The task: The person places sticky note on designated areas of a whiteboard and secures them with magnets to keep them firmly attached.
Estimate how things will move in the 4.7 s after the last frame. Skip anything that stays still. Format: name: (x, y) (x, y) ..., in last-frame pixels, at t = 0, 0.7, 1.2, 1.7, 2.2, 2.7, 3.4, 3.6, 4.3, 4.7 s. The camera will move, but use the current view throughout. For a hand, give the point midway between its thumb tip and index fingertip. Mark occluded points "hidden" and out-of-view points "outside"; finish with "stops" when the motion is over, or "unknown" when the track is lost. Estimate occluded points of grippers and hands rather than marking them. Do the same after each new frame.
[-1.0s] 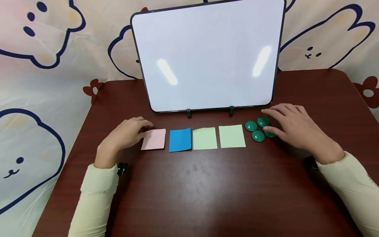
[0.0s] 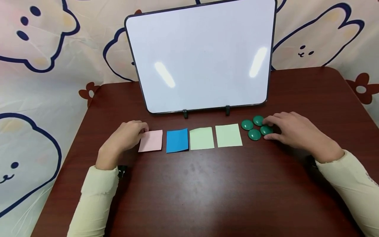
pink sticky note: (150, 141) (154, 137) (152, 131) (155, 130) (158, 127) (163, 122) (165, 112) (165, 110) (168, 102) (171, 99)
left hand: (143, 134) (142, 129) (141, 122) (142, 121) (145, 119) (149, 113) (150, 103) (151, 102) (155, 94) (158, 91)

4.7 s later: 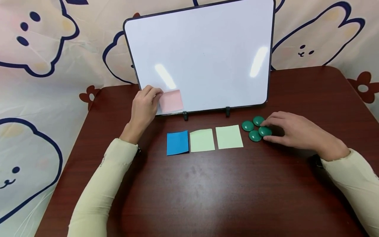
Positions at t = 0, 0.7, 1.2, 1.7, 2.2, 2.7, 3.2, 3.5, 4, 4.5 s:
round green magnet: (265, 132) (265, 131) (262, 131) (259, 127) (257, 127) (256, 128) (254, 129) (249, 131) (243, 132) (238, 134)
right hand: (260, 134) (260, 134) (257, 134) (255, 130) (254, 130) (252, 130) (248, 131) (244, 133) (238, 135) (233, 136)

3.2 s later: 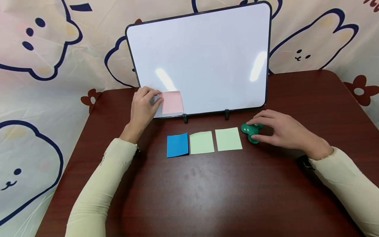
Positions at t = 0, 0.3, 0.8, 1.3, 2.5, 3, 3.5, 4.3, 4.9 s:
round green magnet: (252, 130) (248, 132) (242, 134) (237, 135) (226, 139) (218, 141) (213, 140) (204, 142) (201, 142)
right hand: (247, 133) (243, 135) (237, 136) (232, 137) (222, 141) (213, 143) (208, 142) (199, 144) (196, 145)

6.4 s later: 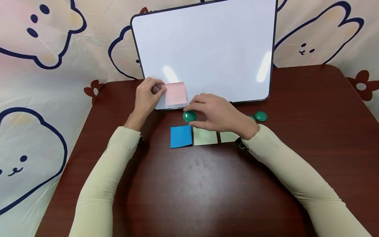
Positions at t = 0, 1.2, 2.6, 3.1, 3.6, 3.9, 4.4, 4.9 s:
round green magnet: (189, 116) (187, 96) (179, 85) (173, 83) stops
right hand: (184, 119) (181, 98) (173, 86) (167, 85) (168, 85) (169, 85) (174, 83) (179, 94)

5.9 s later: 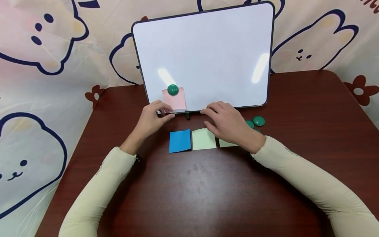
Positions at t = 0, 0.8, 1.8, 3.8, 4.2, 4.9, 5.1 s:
blue sticky note: (180, 141) (180, 141) (180, 141) (181, 135) (181, 133) stops
left hand: (169, 114) (172, 134) (171, 136) (171, 127) (170, 123) stops
right hand: (200, 117) (229, 113) (256, 120) unknown

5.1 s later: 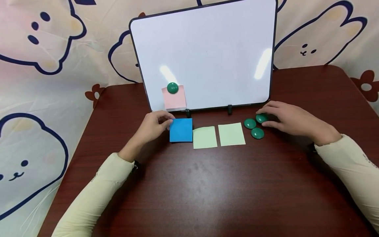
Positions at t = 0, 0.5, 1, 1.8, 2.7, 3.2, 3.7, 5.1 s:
blue sticky note: (181, 130) (182, 127) (181, 125) (185, 122) (189, 115) (193, 109) (193, 104) (196, 94)
left hand: (169, 120) (169, 119) (169, 117) (172, 113) (177, 105) (179, 100) (180, 96) (184, 86)

